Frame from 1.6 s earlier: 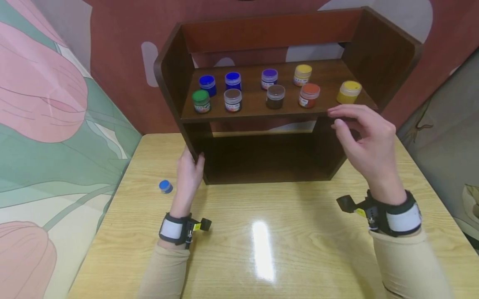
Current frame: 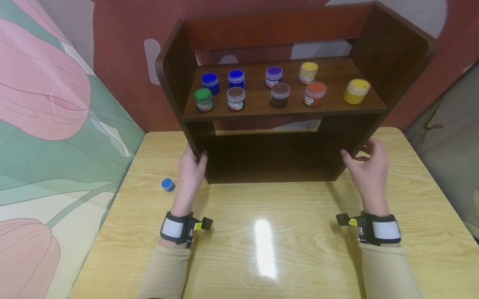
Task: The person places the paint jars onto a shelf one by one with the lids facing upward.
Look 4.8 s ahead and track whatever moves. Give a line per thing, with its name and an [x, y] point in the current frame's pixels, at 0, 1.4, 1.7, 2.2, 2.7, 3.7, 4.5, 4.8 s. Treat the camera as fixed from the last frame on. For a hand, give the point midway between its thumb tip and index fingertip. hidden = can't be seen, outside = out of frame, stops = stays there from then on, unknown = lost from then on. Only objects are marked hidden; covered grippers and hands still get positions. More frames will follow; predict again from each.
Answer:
light blue paint jar: [168, 184] [168, 184] [168, 184] [168, 184] [169, 182] [172, 179] [172, 168] [176, 170]
left hand: [204, 148] [192, 160] [174, 164] [172, 178] [175, 183] [176, 179] [177, 166] [181, 169]

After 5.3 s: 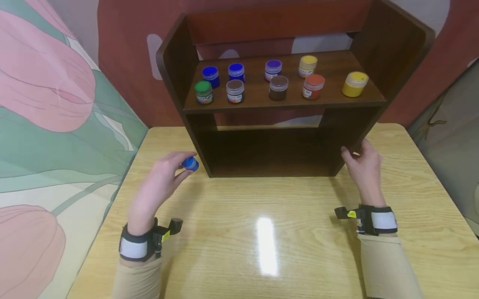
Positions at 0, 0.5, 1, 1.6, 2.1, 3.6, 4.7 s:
light blue paint jar: [190, 164] [204, 163] [214, 158] [223, 150] [233, 140] [268, 92] [259, 58]
left hand: [196, 163] [210, 162] [221, 158] [232, 151] [241, 141] [276, 88] [267, 53]

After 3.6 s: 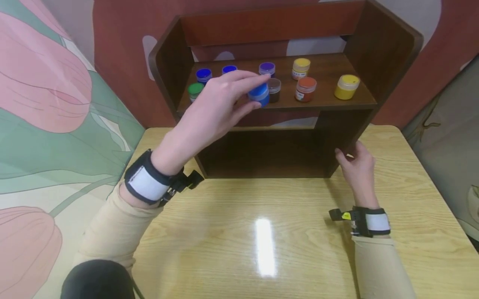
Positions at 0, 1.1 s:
light blue paint jar: [259, 94] [250, 61]
left hand: [267, 91] [259, 56]

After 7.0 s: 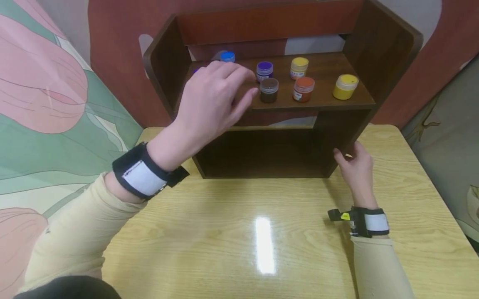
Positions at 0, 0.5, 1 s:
left hand: [255, 84] [269, 146] [265, 160]

